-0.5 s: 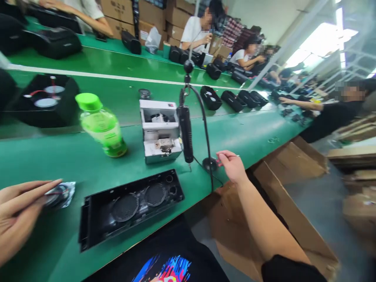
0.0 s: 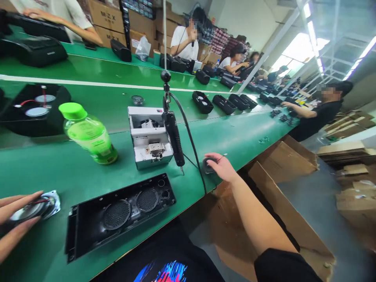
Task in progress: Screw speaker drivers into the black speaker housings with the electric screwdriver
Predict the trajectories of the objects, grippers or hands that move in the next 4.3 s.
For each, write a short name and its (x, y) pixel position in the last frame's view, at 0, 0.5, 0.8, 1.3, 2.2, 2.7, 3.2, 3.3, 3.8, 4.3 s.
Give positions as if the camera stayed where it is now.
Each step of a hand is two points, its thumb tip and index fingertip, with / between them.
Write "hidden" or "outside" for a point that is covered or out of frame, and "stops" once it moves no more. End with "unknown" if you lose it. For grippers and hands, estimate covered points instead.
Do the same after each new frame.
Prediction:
speaker driver with red wire: hidden (103, 221) (113, 217) (114, 216) (115, 215) stops
speaker driver with red wire: (210, 164) (214, 164) (216, 164) (214, 165) (226, 157) (149, 196) (151, 203) stops
right hand: (205, 159)/(205, 155) (207, 155)/(211, 155) (216, 155)/(216, 152) (206, 169)/(208, 162) (223, 164)/(222, 150) (147, 206)/(142, 196) (150, 216)/(148, 202) (150, 216)/(147, 200) (152, 209)/(147, 198) (154, 198)/(151, 199)

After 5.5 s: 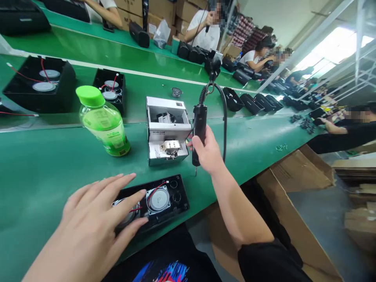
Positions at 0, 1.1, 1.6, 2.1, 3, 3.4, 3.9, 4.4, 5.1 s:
black electric screwdriver: (199, 135) (220, 98) (226, 145) (210, 146) (203, 156) (202, 153) (206, 153) (202, 164) (215, 170)
left hand: (138, 211)/(146, 195) (155, 209)/(160, 194) (152, 205)/(164, 198) (152, 204)/(161, 195) (153, 207)/(162, 194) (154, 208)/(161, 196) (153, 208)/(162, 195) (152, 207)/(160, 197) (153, 207)/(163, 195)
right hand: (192, 136)/(196, 126) (206, 101)/(179, 96) (130, 180)/(147, 137) (212, 132)/(182, 137) (211, 166)/(163, 154) (216, 163)/(168, 139) (221, 167)/(172, 142) (208, 182)/(164, 153) (220, 190)/(177, 151)

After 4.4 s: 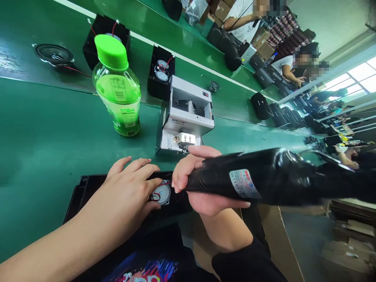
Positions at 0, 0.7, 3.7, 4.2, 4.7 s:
black electric screwdriver: (235, 176) (254, 189) (259, 193) (242, 191) (234, 169)
right hand: (250, 206)/(185, 148) (264, 222)/(202, 150) (252, 204)/(202, 149) (253, 227)/(199, 158) (260, 202)/(215, 142)

